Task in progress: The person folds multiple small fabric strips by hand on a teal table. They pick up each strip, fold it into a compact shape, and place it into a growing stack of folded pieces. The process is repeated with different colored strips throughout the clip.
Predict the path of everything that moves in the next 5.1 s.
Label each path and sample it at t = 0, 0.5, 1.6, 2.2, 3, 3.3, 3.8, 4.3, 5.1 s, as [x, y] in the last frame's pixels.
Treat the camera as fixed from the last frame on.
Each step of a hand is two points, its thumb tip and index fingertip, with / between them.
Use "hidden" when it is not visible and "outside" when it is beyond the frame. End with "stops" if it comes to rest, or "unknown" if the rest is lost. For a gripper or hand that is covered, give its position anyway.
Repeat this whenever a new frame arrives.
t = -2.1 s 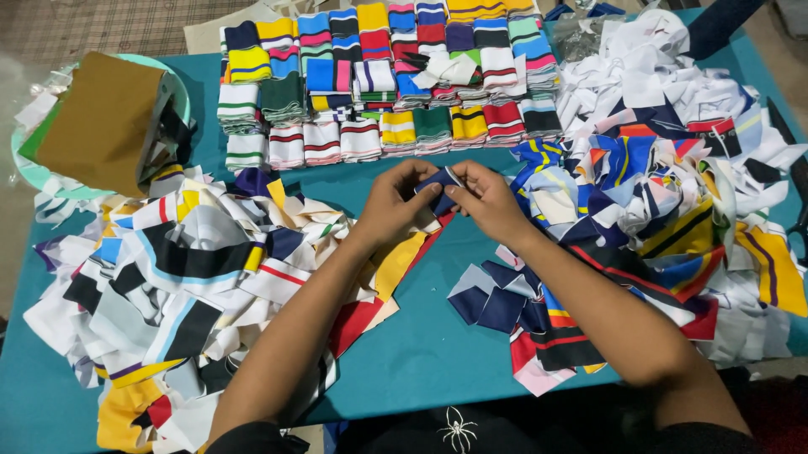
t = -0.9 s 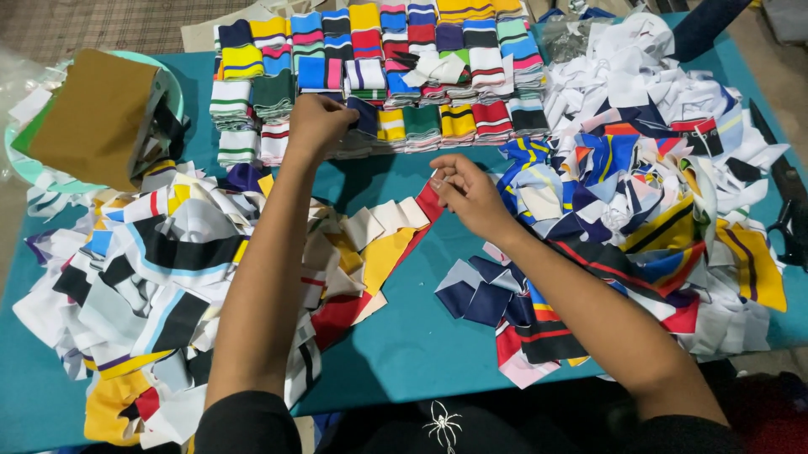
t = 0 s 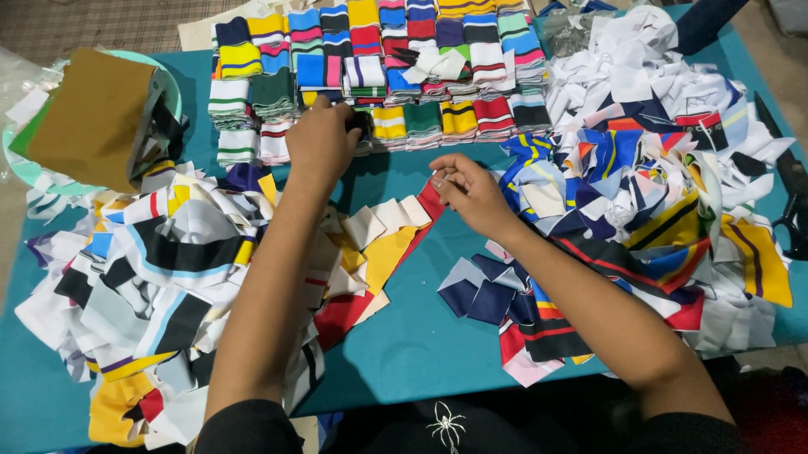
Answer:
yellow and white fabric strip: [385, 245] [390, 238] [451, 174] [462, 176] [404, 211] [427, 225] [469, 179] [462, 186] [453, 193]
left hand: [356, 133]/[350, 119] [401, 213]/[388, 195] [388, 211]/[389, 226] [353, 217]/[357, 196] [397, 210]/[416, 192] [422, 182]/[442, 175] [331, 225]/[324, 222] [305, 208]/[291, 198] [443, 255]/[453, 230]
right hand: [437, 181]/[431, 170] [418, 210]/[417, 189] [486, 147]/[477, 159] [529, 120]/[510, 137] [425, 212]/[415, 167] [428, 219]/[425, 215] [496, 147]/[488, 139] [490, 153]/[481, 150] [485, 168]/[462, 167]

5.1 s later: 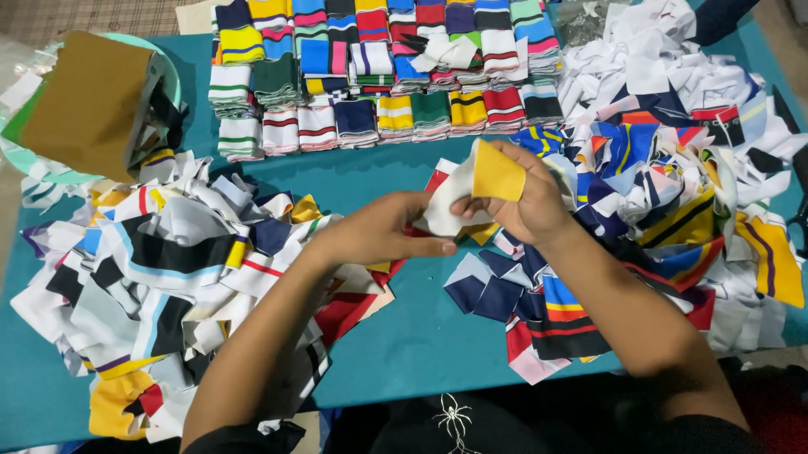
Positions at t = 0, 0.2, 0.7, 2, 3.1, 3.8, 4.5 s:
yellow and white fabric strip: [472, 189] [477, 188] [464, 214] [445, 214] [444, 213] [443, 208] [446, 203]
left hand: [454, 251]/[464, 225] [466, 264]/[447, 279] [435, 181]/[429, 156] [426, 180]/[428, 177] [429, 180]/[428, 181] [433, 186]/[431, 187] [423, 187]/[437, 180]
right hand: [498, 161]/[474, 160] [525, 126]/[509, 123] [480, 162]/[465, 155] [444, 180]/[438, 181] [444, 179]/[435, 182] [446, 181]/[436, 183] [454, 182]/[444, 175]

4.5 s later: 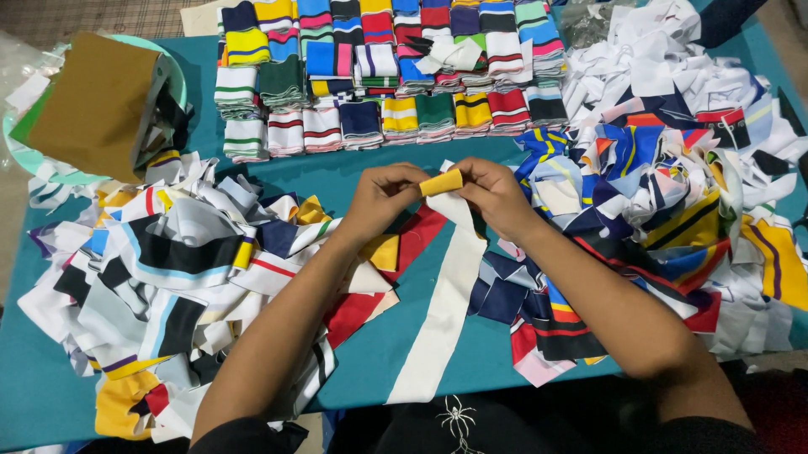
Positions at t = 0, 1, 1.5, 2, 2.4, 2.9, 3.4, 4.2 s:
yellow and white fabric strip: [447, 204] [446, 200] [447, 196] [441, 204] [437, 201] [439, 197] [439, 188] [433, 197]
left hand: [424, 189]/[438, 182] [441, 199]/[440, 187] [441, 197]/[439, 183] [415, 182]/[434, 179] [431, 186]/[435, 173] [437, 191]/[436, 185] [439, 191]/[437, 183] [431, 188]/[436, 169]
right hand: [455, 184]/[446, 177] [448, 182]/[440, 179] [445, 183]/[441, 178] [455, 181]/[446, 173] [455, 176]/[442, 157] [447, 178]/[443, 177] [444, 181]/[439, 174] [453, 173]/[440, 158]

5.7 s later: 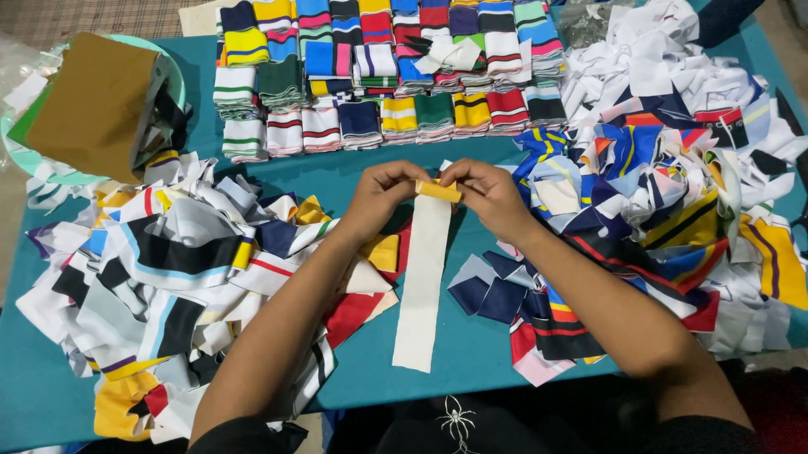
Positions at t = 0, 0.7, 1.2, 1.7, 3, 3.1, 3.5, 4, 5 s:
yellow and white fabric strip: [436, 202] [435, 197] [436, 187] [436, 184] [438, 194] [438, 193] [436, 192] [440, 185] [441, 199]
left hand: [422, 181]/[435, 176] [434, 192]/[433, 161] [440, 189]/[437, 182] [441, 191]/[441, 180] [439, 184]/[441, 177] [431, 176]/[438, 171] [432, 182]/[439, 172] stops

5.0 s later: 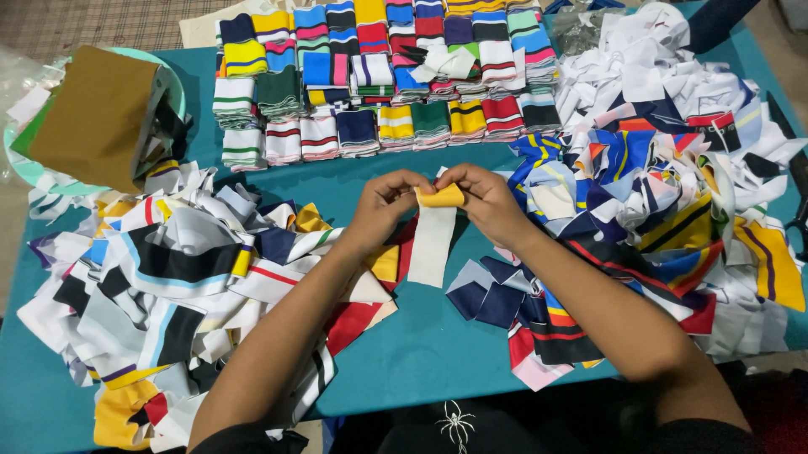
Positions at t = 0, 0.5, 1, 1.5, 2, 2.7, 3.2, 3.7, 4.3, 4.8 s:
yellow and white fabric strip: [438, 204] [435, 204] [436, 197] [433, 193] [433, 192] [437, 186] [435, 196] [437, 183] [436, 176] [433, 192]
right hand: [447, 192]/[438, 184] [457, 188]/[437, 177] [443, 184]/[434, 176] [441, 188]/[435, 179] [433, 199]/[428, 186] [450, 186]/[439, 174] [455, 182]/[436, 167] [442, 184]/[439, 178] [442, 185]/[438, 176] [452, 179]/[440, 164]

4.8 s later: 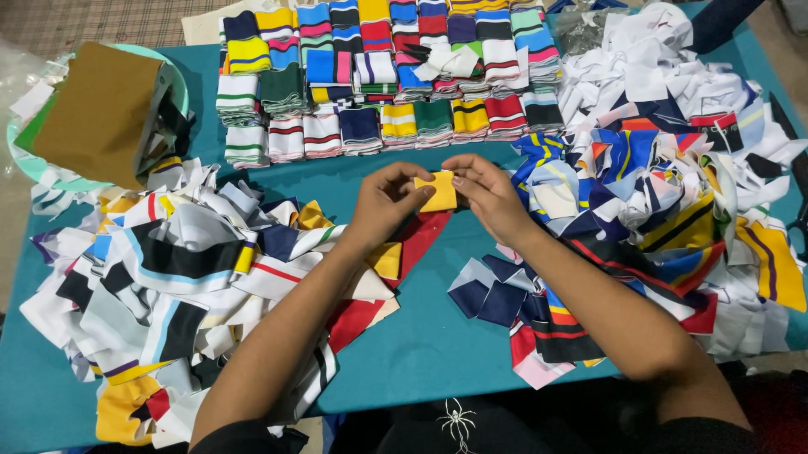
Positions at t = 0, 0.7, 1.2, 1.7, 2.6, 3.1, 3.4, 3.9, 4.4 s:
yellow and white fabric strip: [436, 192] [443, 201] [366, 144] [325, 125] [317, 128] stops
yellow and white fabric strip: [385, 261] [385, 261] [385, 261] [385, 261] [377, 256] [405, 220] [434, 185] [428, 167] [355, 126]
left hand: [432, 192]/[433, 175] [434, 202]/[435, 192] [362, 142]/[355, 136] [314, 123]/[310, 118] [355, 250]/[355, 230] [422, 206]/[415, 202] [411, 210]/[406, 204] [396, 177]/[394, 186] [212, 70]/[240, 61]
right hand: [454, 179]/[442, 164] [446, 195]/[436, 189] [450, 180]/[447, 169] [446, 180]/[442, 172] [433, 192]/[429, 193] [420, 207]/[421, 205] [457, 167]/[450, 182] [483, 153]/[475, 178] [461, 187]/[464, 167]

